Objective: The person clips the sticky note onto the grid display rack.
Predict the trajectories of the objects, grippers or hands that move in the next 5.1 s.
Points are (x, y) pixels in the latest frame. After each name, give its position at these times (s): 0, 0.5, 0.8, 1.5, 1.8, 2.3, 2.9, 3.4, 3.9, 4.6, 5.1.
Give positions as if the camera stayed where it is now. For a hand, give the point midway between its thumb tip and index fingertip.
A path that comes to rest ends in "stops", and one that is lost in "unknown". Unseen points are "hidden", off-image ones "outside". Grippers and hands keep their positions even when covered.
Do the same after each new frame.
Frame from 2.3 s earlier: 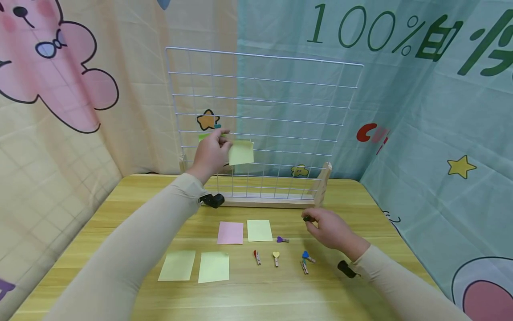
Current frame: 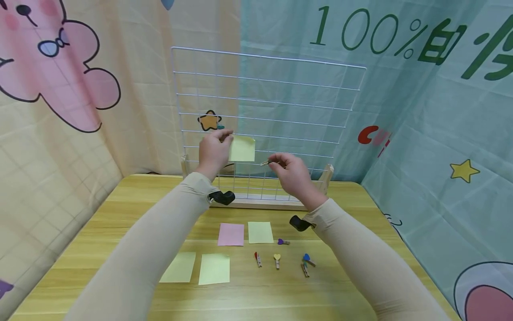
dark green heart clothespin: (267, 163) (263, 155) (260, 151) (252, 141) (249, 137) stops
right hand: (267, 163) (263, 154) (260, 150) (251, 139) (249, 135) (247, 133) stops

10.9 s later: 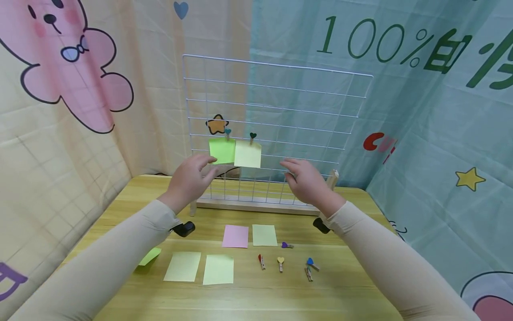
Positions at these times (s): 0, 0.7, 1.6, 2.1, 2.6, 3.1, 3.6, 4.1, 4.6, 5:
left hand: (215, 165) (209, 182) (208, 203) (209, 209) (211, 213) (213, 218) (217, 221) (223, 224) (226, 225) (227, 228)
right hand: (281, 169) (290, 192) (295, 210) (297, 216) (300, 220) (300, 224) (298, 227) (293, 230) (288, 236) (285, 239)

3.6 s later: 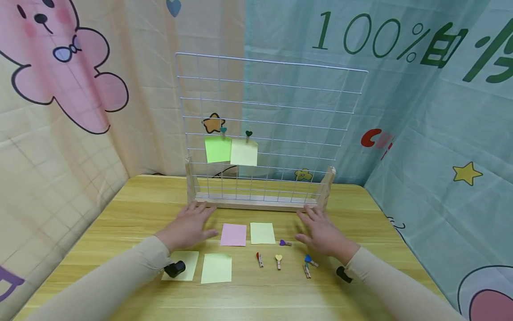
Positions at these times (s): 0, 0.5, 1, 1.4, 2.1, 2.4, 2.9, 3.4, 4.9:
left hand: (214, 220) (220, 223) (223, 224) (225, 227) (225, 229) stops
right hand: (296, 225) (290, 228) (285, 234) (282, 237) (281, 244) (281, 245) (281, 248) stops

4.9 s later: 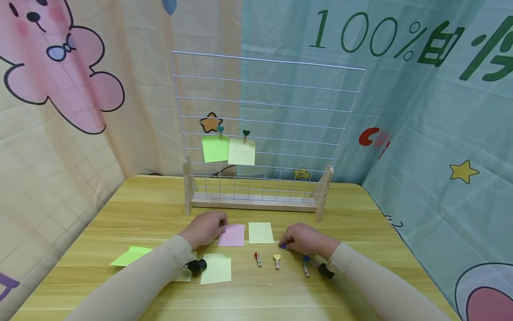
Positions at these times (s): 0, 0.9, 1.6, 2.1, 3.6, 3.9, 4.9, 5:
pink sticky note: (232, 235) (232, 231) (242, 218) (249, 206) (265, 176) (265, 169) (267, 159) (267, 158)
purple heart clothespin: (284, 246) (285, 244) (289, 241) (291, 238) (292, 225) (293, 217) (292, 180) (290, 176)
left hand: (224, 231) (225, 222) (234, 212) (241, 198) (256, 164) (257, 158) (258, 148) (258, 147)
right hand: (282, 249) (283, 248) (286, 245) (289, 240) (291, 227) (293, 219) (292, 181) (291, 177)

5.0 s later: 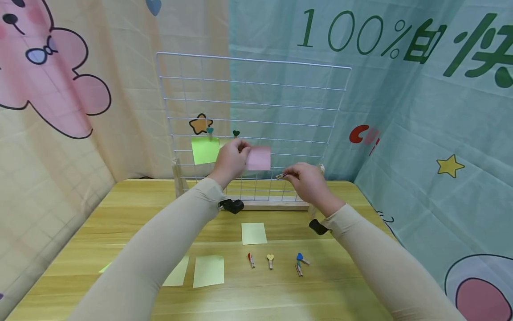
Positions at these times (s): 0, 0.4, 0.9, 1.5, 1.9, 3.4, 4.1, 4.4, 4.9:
purple heart clothespin: (281, 176) (279, 162) (276, 147) (273, 139) (270, 136) stops
right hand: (282, 177) (279, 163) (277, 148) (272, 137) (269, 135) (267, 135) stops

